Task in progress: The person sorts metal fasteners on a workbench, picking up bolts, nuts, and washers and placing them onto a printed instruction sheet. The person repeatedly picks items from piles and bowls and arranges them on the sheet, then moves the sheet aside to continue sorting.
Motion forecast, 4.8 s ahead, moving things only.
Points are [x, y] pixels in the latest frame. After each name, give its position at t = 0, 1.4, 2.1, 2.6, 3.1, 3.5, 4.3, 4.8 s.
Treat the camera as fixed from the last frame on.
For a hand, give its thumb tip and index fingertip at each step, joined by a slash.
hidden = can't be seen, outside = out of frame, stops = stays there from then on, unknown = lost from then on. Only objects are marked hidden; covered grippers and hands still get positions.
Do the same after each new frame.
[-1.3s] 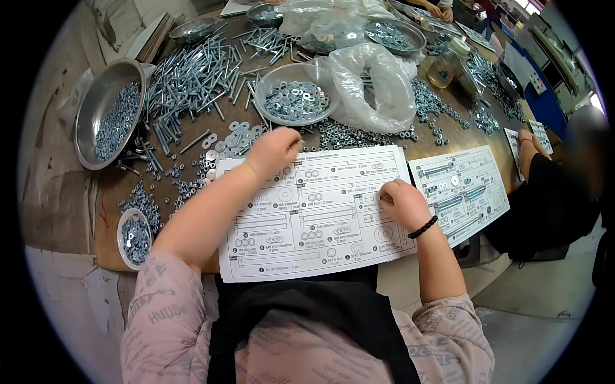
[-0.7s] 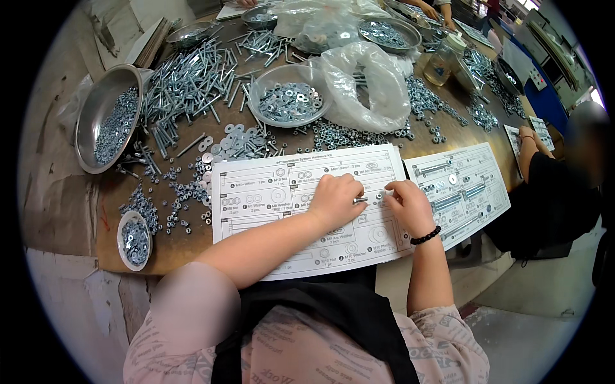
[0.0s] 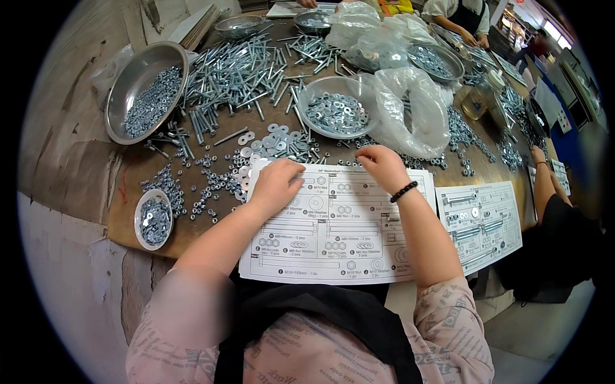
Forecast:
large flat washer: hidden [297, 170] [316, 204] stops
bunch of three long bolts: hidden [229, 136] [236, 136] [222, 124] [221, 123] [218, 125] [297, 225] [271, 220]
left hand: [300, 181]/[301, 170] [295, 176]/[296, 165] [229, 140]/[229, 137] [218, 129]/[217, 128] [221, 126]/[217, 123] [216, 135]/[219, 127] [285, 231]/[296, 212] [271, 227]/[275, 211]
right hand: [360, 160]/[359, 156] [311, 151]/[313, 150] [325, 218]/[325, 206] [341, 198]/[340, 185] [313, 146]/[313, 143] [313, 144]/[314, 146] [319, 167]/[317, 159] [285, 234]/[281, 227]

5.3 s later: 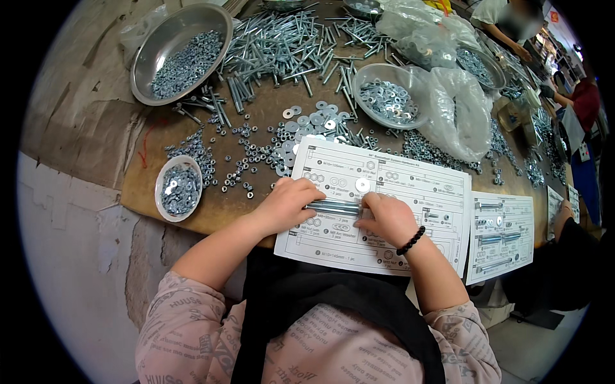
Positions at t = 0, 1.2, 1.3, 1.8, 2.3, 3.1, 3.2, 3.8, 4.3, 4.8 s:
handful of steel bolts: hidden hidden hidden [255, 47] [258, 53] [270, 95] [264, 105] [251, 99] stops
small bunch of long bolts: hidden hidden hidden hidden hidden hidden hidden [301, 78] [299, 67] [353, 158]
left hand: [312, 214]/[322, 199] [283, 61]/[271, 50] [275, 51]/[262, 45] [271, 58]/[256, 48] [269, 73]/[270, 65] [268, 105]/[266, 94] [263, 106]/[260, 94] [298, 97]/[303, 94] [295, 53]/[297, 56] [367, 153]/[373, 142]
right hand: [359, 223]/[367, 208] [368, 199]/[370, 201] [368, 201]/[369, 202] [370, 210]/[371, 210] [367, 210]/[368, 209] [366, 201]/[368, 201] [366, 202]/[368, 201] [366, 198]/[367, 198] [367, 194]/[367, 195] [397, 190]/[400, 183]

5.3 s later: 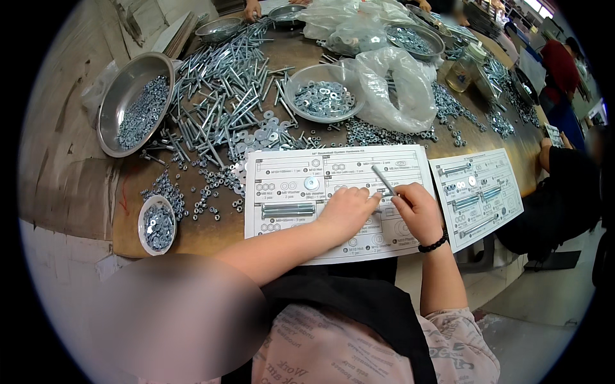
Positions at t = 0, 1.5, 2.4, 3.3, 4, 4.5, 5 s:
small bunch of long bolts: [382, 186] [338, 208] stops
pair of hex nuts: hidden hidden [222, 190] [244, 182] [341, 189] stops
three hex nuts: hidden hidden [210, 199] [213, 206] [207, 206] [267, 186] [269, 188]
left hand: [364, 213]/[371, 200] [290, 210]/[286, 187] [218, 205]/[208, 192] [216, 210]/[215, 201] [214, 212]/[212, 204] [267, 192]/[269, 183] [267, 193]/[270, 183]
right hand: [394, 200]/[397, 193] [354, 204]/[352, 191] [228, 194]/[227, 187] [249, 186]/[245, 182] [348, 192]/[342, 185] [359, 193]/[357, 182] [363, 192]/[362, 182]

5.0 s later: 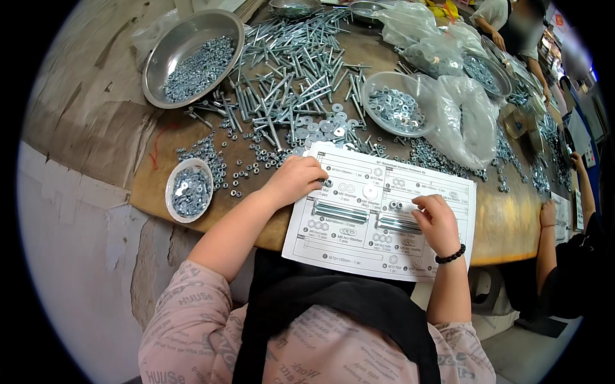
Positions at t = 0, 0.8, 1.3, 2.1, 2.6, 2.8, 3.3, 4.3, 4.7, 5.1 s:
small flat washer: hidden hidden [194, 185] [237, 166] [351, 186] [348, 191] stops
left hand: [320, 188]/[325, 178] [200, 200]/[199, 194] [196, 189]/[194, 187] [231, 169]/[228, 166] [344, 188]/[343, 185] [346, 183]/[349, 181] [329, 188]/[341, 186] [348, 195]/[351, 188] [348, 195]/[353, 187] [303, 188]/[307, 182]
right hand: [415, 213]/[416, 204] [430, 195]/[430, 188] [423, 176]/[423, 169] [462, 131]/[464, 124] [398, 126]/[398, 117] [398, 123]/[398, 118] [406, 117]/[408, 116] [396, 127]/[397, 121] [402, 123]/[402, 119] [405, 118]/[406, 118]

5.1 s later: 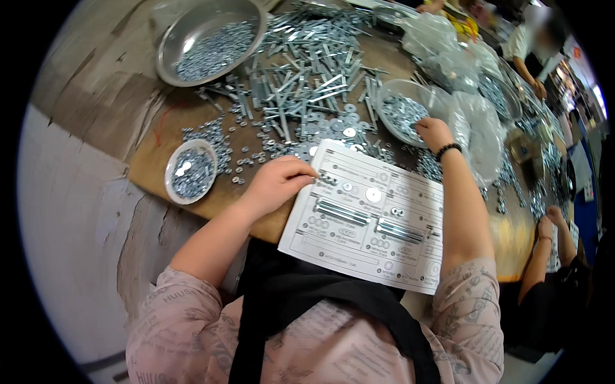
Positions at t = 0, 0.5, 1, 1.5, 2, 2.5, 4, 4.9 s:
small flat washer: hidden hidden hidden hidden [300, 174] [355, 184] [348, 189] [348, 189]
medium steel washer: [417, 127] [428, 125] [435, 126] [424, 126] [417, 124] [419, 125] [408, 272] [415, 271]
left hand: [309, 183]/[313, 178] [225, 249]/[226, 248] [239, 254]/[243, 245] [202, 174]/[200, 170] [296, 177]/[296, 171] [352, 183]/[357, 182] [302, 193]/[301, 170] [310, 209]/[309, 183]
right hand: [415, 128]/[416, 128] [428, 118]/[426, 120] [434, 119]/[433, 119] [424, 121]/[424, 126] [415, 126]/[418, 120] [417, 127]/[418, 125] [407, 274]/[415, 264] [467, 133]/[464, 129]

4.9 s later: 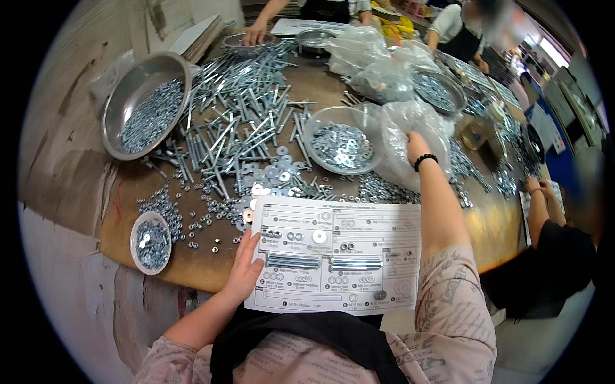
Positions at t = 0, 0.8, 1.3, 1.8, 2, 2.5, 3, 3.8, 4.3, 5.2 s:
thick hex bolt: hidden hidden [352, 158] [283, 207] [301, 191] [284, 200] [287, 213] [294, 214] stops
extra-long hex bolt: [222, 184] [222, 184] [221, 173] [202, 184] [204, 191] [229, 210] [237, 218] [311, 293] [305, 293] [305, 294]
left hand: [264, 259]/[259, 234] [240, 226]/[237, 212] [230, 184]/[225, 187] [203, 204]/[209, 205] [204, 219]/[210, 217] [221, 241]/[222, 237] [227, 248]/[226, 242] [284, 295]/[286, 287] [265, 297]/[267, 281] [272, 211]/[273, 205]
right hand: [413, 140]/[410, 136] [419, 141]/[420, 142] [357, 164]/[356, 153] [300, 208]/[297, 202] [300, 199]/[298, 189] [304, 209]/[293, 197] [309, 212]/[299, 208] [346, 298]/[343, 289] [353, 294]/[352, 287] [377, 267]/[379, 261]

